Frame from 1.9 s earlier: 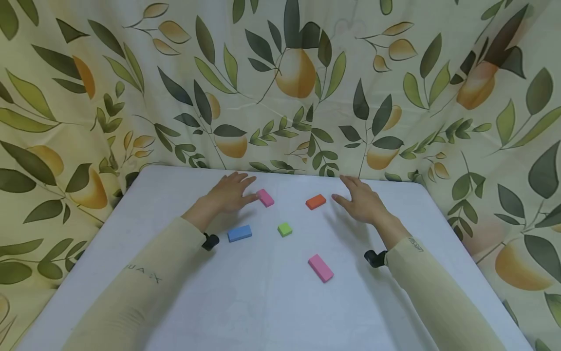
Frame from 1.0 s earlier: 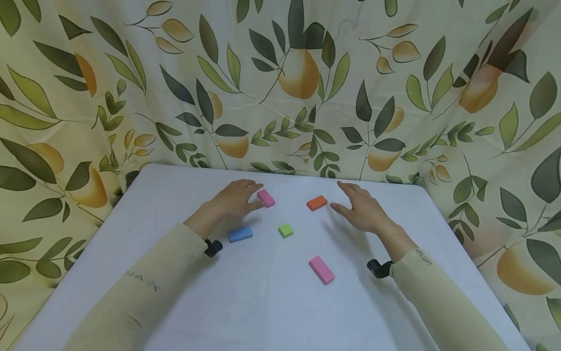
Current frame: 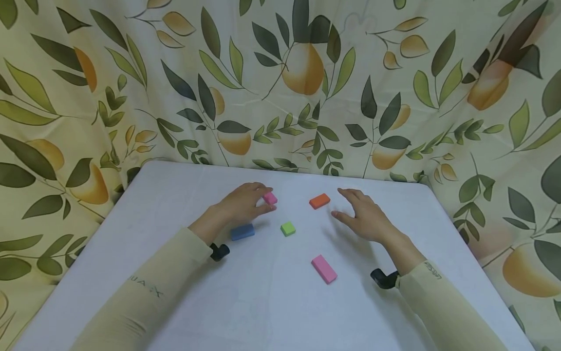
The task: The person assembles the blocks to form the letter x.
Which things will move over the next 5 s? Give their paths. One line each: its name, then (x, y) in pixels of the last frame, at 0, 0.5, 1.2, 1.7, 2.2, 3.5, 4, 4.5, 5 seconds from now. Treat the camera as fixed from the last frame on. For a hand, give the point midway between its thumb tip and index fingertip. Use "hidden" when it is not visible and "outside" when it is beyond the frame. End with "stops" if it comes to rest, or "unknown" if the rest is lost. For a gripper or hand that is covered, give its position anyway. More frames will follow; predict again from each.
left hand: (283, 199) (289, 203) (295, 208) (297, 211) (297, 213) (301, 223) stops
right hand: (344, 201) (344, 208) (341, 215) (339, 221) (339, 229) (335, 255) (332, 263) stops

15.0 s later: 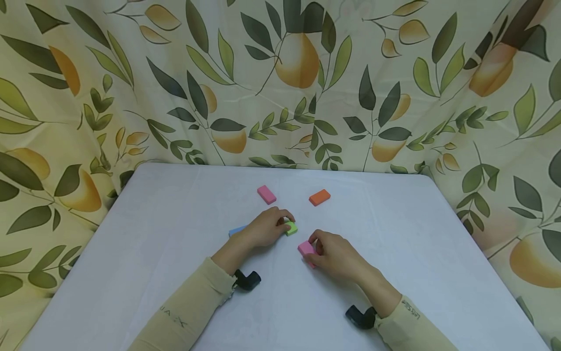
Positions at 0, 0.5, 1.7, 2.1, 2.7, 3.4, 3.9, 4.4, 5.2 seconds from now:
pink rectangular block: (308, 253) (307, 253) (305, 251) (305, 250) (304, 249) (303, 247) stops
right hand: (317, 251) (316, 250) (315, 248) (314, 247) (313, 246) (312, 244) stops

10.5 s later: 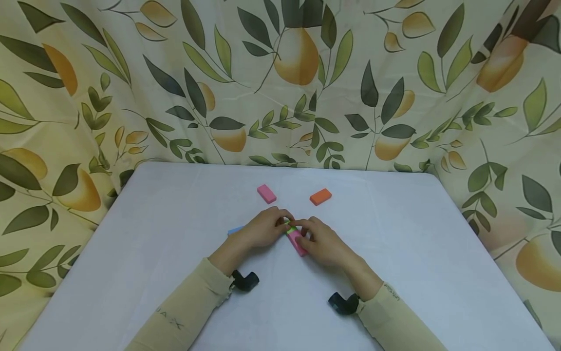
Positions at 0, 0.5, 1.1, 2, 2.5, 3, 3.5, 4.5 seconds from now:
left hand: (301, 225) (301, 225) (298, 224) (286, 223) (274, 226) (263, 229) (256, 231) (254, 232)

